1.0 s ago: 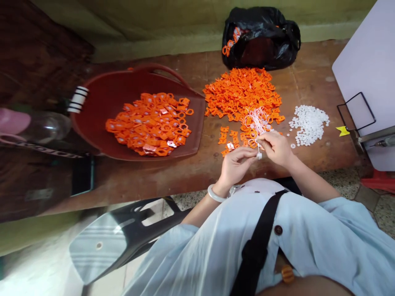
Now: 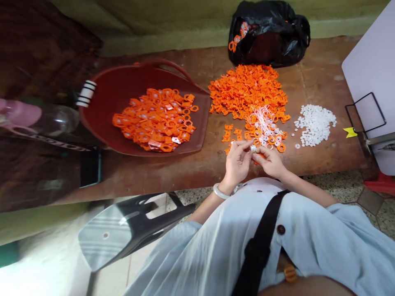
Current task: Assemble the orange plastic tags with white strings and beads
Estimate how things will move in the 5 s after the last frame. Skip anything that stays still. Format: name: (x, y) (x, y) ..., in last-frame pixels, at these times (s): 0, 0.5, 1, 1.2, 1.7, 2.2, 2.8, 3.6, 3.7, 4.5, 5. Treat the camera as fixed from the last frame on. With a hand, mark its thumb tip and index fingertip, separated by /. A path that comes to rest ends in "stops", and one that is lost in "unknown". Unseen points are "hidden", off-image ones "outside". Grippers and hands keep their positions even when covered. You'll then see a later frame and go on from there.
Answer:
orange ring with white string and spool: (256, 152) (259, 158) (262, 165) (263, 172) (273, 160) (270, 162) (268, 143) (271, 147) (271, 149) (268, 155) (266, 156)
orange plastic tag base: hidden hidden hidden hidden hidden (236, 112) (261, 142) (261, 147) (259, 148) (260, 152) (260, 153)
left hand: (253, 150)/(253, 142) (253, 149)/(251, 149) (259, 171)/(260, 161) (260, 179)/(262, 167) (245, 139)/(245, 137) (238, 116)/(237, 112) (266, 146)/(265, 138) (261, 148)/(262, 136) (261, 148)/(262, 136) (260, 150)/(267, 146) (260, 150)/(266, 148)
right hand: (251, 155)/(254, 160) (254, 160)/(254, 164) (258, 170)/(253, 167) (259, 179)/(254, 175) (265, 161)/(264, 160) (265, 161)/(262, 161) (268, 142)/(266, 140) (269, 151)/(268, 142) (268, 153)/(265, 145) (270, 159)/(262, 155) (270, 159)/(261, 157)

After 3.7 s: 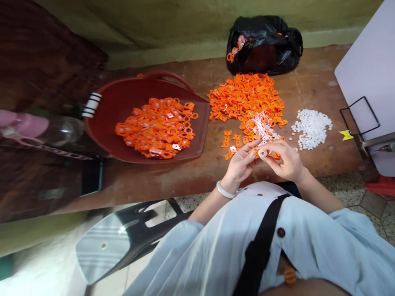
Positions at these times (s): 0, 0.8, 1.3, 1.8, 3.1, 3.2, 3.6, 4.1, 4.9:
orange ring with white string and spool: (267, 154) (264, 159) (262, 160) (268, 154) (263, 167) stops
orange plastic tag base: (256, 153) (257, 157) (257, 158) (260, 155) (259, 164) (259, 163) (258, 160) stops
left hand: (257, 153)/(259, 141) (256, 154)/(264, 151) (256, 155)/(262, 152) (259, 152)/(257, 152) (259, 160)/(262, 164) (259, 159)/(263, 163) (257, 158)/(260, 157) (257, 160)/(257, 160) (260, 161)/(256, 162)
right hand: (264, 158)/(261, 149) (266, 163)/(258, 160) (266, 164)/(257, 162) (267, 155)/(265, 148) (264, 169)/(264, 170) (264, 168)/(264, 171) (263, 165)/(263, 167) (259, 166)/(266, 168) (258, 165)/(264, 164)

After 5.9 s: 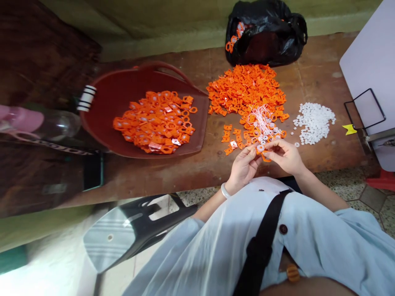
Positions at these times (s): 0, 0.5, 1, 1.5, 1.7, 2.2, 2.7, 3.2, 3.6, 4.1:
orange ring with white string and spool: (264, 153) (265, 155) (264, 156) (264, 155) (266, 156) (264, 167) (286, 157) (269, 154) (266, 154) (264, 153)
orange plastic tag base: (258, 149) (259, 150) (255, 148) (258, 151) (261, 154) (258, 159) (256, 159) (256, 160) (255, 161) hidden
left hand: (257, 148)/(257, 146) (258, 149)/(257, 146) (252, 146)/(251, 143) (257, 150)/(255, 145) (260, 152)/(257, 147) (262, 161)/(259, 159) (256, 156)/(252, 153) (267, 152)/(262, 145) (262, 148)/(260, 146) (260, 152)/(261, 150)
right hand: (263, 153)/(264, 150) (265, 158)/(267, 155) (266, 159)/(270, 159) (268, 156)/(266, 149) (264, 158)/(262, 147) (261, 164)/(261, 162) (285, 153)/(280, 146) (266, 148)/(263, 148) (261, 154)/(260, 148) (263, 155)/(256, 145)

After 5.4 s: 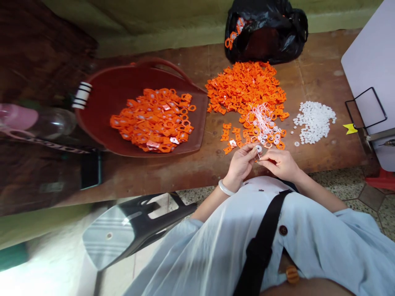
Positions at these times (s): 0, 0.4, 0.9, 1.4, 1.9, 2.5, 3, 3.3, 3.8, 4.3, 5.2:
orange ring with white string and spool: (259, 151) (260, 150) (269, 153) (265, 154) (263, 153) (271, 156) (264, 155) (266, 154) (265, 156) (263, 161) (266, 164)
left hand: (259, 149)/(258, 145) (258, 147)/(256, 146) (267, 158)/(262, 158) (261, 154)/(259, 149) (260, 153)/(255, 151) (254, 161)/(248, 152) (260, 162)/(263, 151) (260, 158)/(258, 151) (257, 155)/(256, 155) (258, 158)/(256, 160) (261, 158)/(258, 160)
right hand: (260, 161)/(260, 166) (262, 156)/(263, 159) (263, 150)/(266, 148) (264, 154)/(258, 154) (263, 157)/(263, 158) (268, 155)/(267, 150) (263, 155)/(260, 151) (266, 156)/(261, 150) (266, 158)/(260, 153) (264, 162)/(258, 161) (263, 161)/(267, 166)

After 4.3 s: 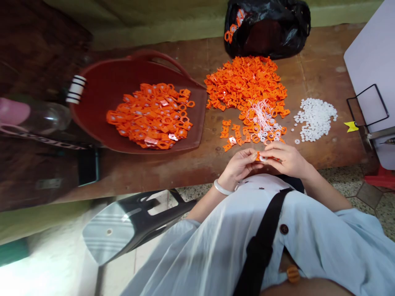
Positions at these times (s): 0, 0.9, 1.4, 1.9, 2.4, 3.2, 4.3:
orange ring with white string and spool: (263, 159) (266, 161) (265, 160) (265, 155) (268, 155) (264, 155) (238, 162)
orange plastic tag base: (258, 156) (261, 157) (263, 153) (261, 149) (263, 145) (261, 147) (233, 157)
small white bead: (293, 129) (293, 129) (293, 129) (292, 130) (266, 143) (261, 143) hidden
left hand: (258, 155)/(256, 157) (262, 155)/(258, 158) (264, 154)/(260, 154) (260, 149)/(258, 147) (261, 146)/(259, 147) (259, 145)/(256, 147) (230, 157)/(230, 157)
right hand: (264, 160)/(258, 158) (263, 158)/(267, 163) (263, 158)/(267, 157) (293, 131)/(288, 133) (268, 146)/(262, 146) (266, 148)/(258, 147) (233, 111)/(230, 103)

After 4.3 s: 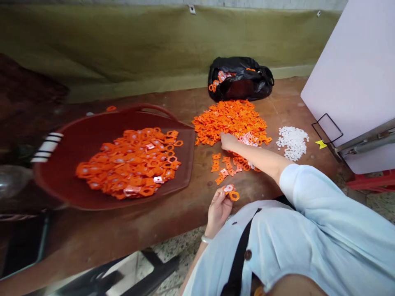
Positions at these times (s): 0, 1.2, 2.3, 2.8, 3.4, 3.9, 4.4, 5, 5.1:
orange ring with white string and spool: (233, 193) (261, 180) (255, 174) (257, 177) (255, 177) (264, 167) (279, 155) (265, 165) (265, 166)
orange plastic tag base: (226, 189) (254, 172) (254, 175) (256, 178) (250, 168) (241, 166) (213, 164) (250, 166) (250, 166)
orange plastic tag cover: (220, 136) (259, 170) (254, 172) (256, 176) (250, 166) (240, 164) (213, 163) (249, 164) (249, 165)
left hand: (224, 190)/(224, 190) (256, 171)/(252, 176) (258, 178)/(252, 171) (258, 179)/(253, 174) (253, 171)/(247, 166) (243, 167)/(235, 166) (225, 163)/(217, 165) (247, 164)/(241, 167) (249, 165)/(244, 167)
right hand: (221, 145)/(217, 138) (262, 174)/(260, 169) (258, 179)/(255, 170) (258, 179)/(257, 175) (254, 173)/(256, 168) (263, 162)/(264, 162) (276, 152)/(277, 153) (267, 157)/(268, 158) (267, 157)/(267, 158)

